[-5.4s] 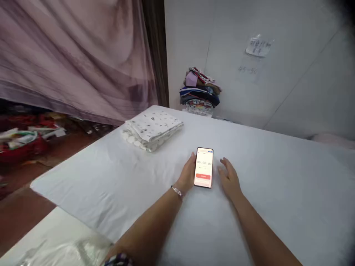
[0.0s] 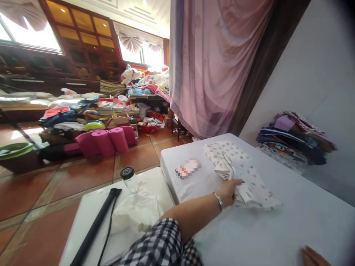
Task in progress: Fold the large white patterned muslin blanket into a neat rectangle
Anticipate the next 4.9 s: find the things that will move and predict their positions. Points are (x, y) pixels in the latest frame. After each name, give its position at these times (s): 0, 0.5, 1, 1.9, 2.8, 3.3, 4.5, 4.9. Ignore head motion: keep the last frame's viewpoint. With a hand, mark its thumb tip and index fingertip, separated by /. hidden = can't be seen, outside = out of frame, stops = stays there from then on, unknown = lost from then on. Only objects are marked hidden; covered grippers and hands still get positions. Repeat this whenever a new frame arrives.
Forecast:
white patterned muslin blanket: (247, 180) outside hidden outside outside outside outside outside
left hand: (243, 182)/(244, 181) (308, 263)/outside outside (276, 242)/(270, 225) outside (278, 265)/(277, 254) (230, 200)/(224, 198) (237, 196)/(233, 195)

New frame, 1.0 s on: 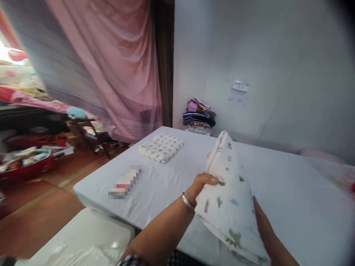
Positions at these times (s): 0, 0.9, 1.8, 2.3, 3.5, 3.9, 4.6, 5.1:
white patterned muslin blanket: (230, 199) (230, 193) (234, 201) (227, 199) (231, 194) (228, 192) (234, 186) (233, 174)
left hand: (213, 180)/(225, 182) (203, 185)/(200, 179) (222, 201)/(218, 189) (207, 198)/(207, 192) (174, 183)/(170, 184) (176, 176)/(174, 177) (173, 161)/(174, 159) (186, 132)/(189, 133)

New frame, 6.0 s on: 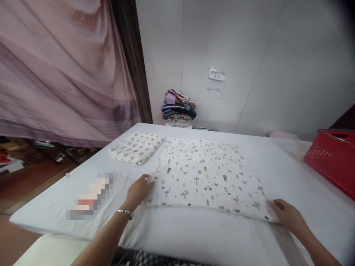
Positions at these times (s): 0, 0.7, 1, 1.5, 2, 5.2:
white patterned muslin blanket: (205, 176) (207, 175) (210, 174) (210, 174) (211, 174) (235, 189)
left hand: (152, 181)/(148, 177) (156, 177)/(154, 177) (165, 175)/(162, 173) (192, 178)/(192, 181) (201, 189)/(200, 187) (118, 152)/(129, 140)
right hand: (268, 201)/(271, 205) (269, 204)/(269, 198) (268, 204)/(267, 196) (214, 191)/(209, 188) (201, 186)/(197, 187) unknown

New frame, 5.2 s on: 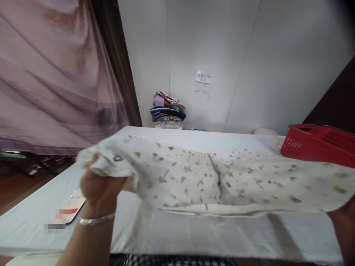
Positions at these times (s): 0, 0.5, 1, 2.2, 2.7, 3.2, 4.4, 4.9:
white patterned muslin blanket: (216, 181) (209, 161) (205, 150) (208, 158) (214, 168) (206, 166) (193, 169) (189, 169)

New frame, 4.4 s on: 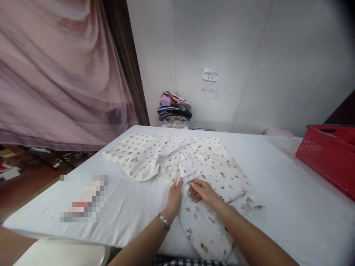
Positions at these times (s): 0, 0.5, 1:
left hand: (182, 178)/(186, 183) (168, 172)/(174, 171) (206, 190)/(209, 199)
right hand: (191, 182)/(190, 184) (231, 168)/(231, 170) (271, 167)/(270, 166)

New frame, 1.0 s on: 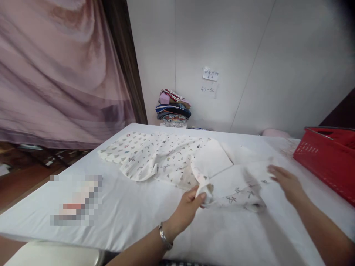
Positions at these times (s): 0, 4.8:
white patterned muslin blanket: (194, 168) (232, 194)
left hand: (206, 193)/(209, 202) (131, 234)/(146, 217)

